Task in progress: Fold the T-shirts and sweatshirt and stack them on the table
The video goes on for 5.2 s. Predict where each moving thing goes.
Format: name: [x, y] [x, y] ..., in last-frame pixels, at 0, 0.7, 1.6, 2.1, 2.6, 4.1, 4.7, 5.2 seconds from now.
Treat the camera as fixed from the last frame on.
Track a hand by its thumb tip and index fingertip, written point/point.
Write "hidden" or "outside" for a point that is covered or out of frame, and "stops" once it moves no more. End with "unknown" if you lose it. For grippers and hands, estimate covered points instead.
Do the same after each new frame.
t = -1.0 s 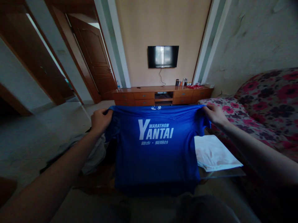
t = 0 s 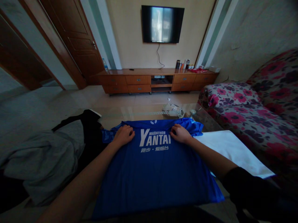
blue Yantai Marathon T-shirt: [156, 166] [154, 163] [155, 163] [155, 164] [154, 168] [159, 174] stops
left hand: [134, 132]/[133, 134] [139, 125]/[136, 118] [141, 121]/[140, 115] [138, 124]/[135, 119] [135, 168]/[130, 156] [127, 171]/[124, 162] [118, 149]/[116, 144] [110, 147]/[108, 142]
right hand: [172, 132]/[172, 132] [166, 123]/[166, 117] [165, 120]/[166, 115] [165, 122]/[168, 117] [172, 158]/[175, 146] [214, 154]/[214, 145] [209, 158]/[208, 150] [206, 162]/[202, 153]

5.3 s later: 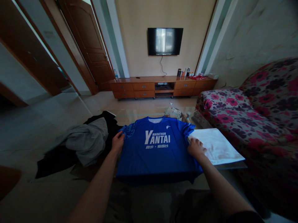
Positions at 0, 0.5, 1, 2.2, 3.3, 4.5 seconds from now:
left hand: [125, 134]/[122, 131] [136, 148]/[141, 142] [124, 146]/[124, 143] [133, 145]/[132, 138] [137, 142]/[137, 143] [140, 143]/[140, 136]
right hand: [192, 145]/[192, 140] [181, 148]/[182, 143] [173, 154]/[170, 145] unknown

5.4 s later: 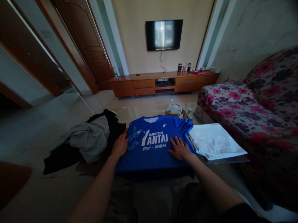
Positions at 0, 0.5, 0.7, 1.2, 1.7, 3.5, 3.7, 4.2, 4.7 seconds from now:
left hand: [126, 140]/[125, 134] [122, 146]/[120, 148] [123, 147]/[120, 147] [124, 143]/[122, 146] [137, 142]/[135, 135] stops

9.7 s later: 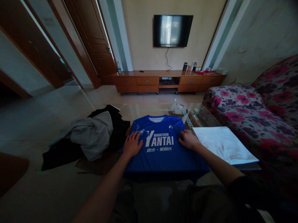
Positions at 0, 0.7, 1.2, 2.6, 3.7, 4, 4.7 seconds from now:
left hand: [142, 141]/[140, 133] [142, 141]/[140, 133] [142, 141]/[140, 133] [143, 137]/[141, 130] [119, 151]/[119, 156] [116, 185]/[113, 192] unknown
right hand: [180, 138]/[181, 136] [182, 141]/[182, 140] [185, 145]/[178, 140] [176, 133]/[180, 126] [208, 152]/[209, 155] unknown

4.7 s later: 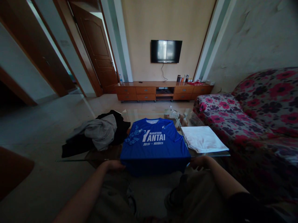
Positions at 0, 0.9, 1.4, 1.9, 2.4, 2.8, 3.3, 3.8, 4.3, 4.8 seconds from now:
blue Yantai Marathon T-shirt: [154, 147] [154, 148] [155, 142] [155, 142] [154, 140] [155, 140] [154, 140] [155, 135] stops
right hand: [189, 169]/[190, 168] [186, 142]/[186, 146] [187, 135]/[185, 134] [182, 141]/[181, 138] [183, 142]/[183, 134] [184, 146]/[184, 140] [184, 147]/[182, 141] [187, 139]/[186, 135] [189, 134]/[191, 138] [189, 134]/[188, 136]

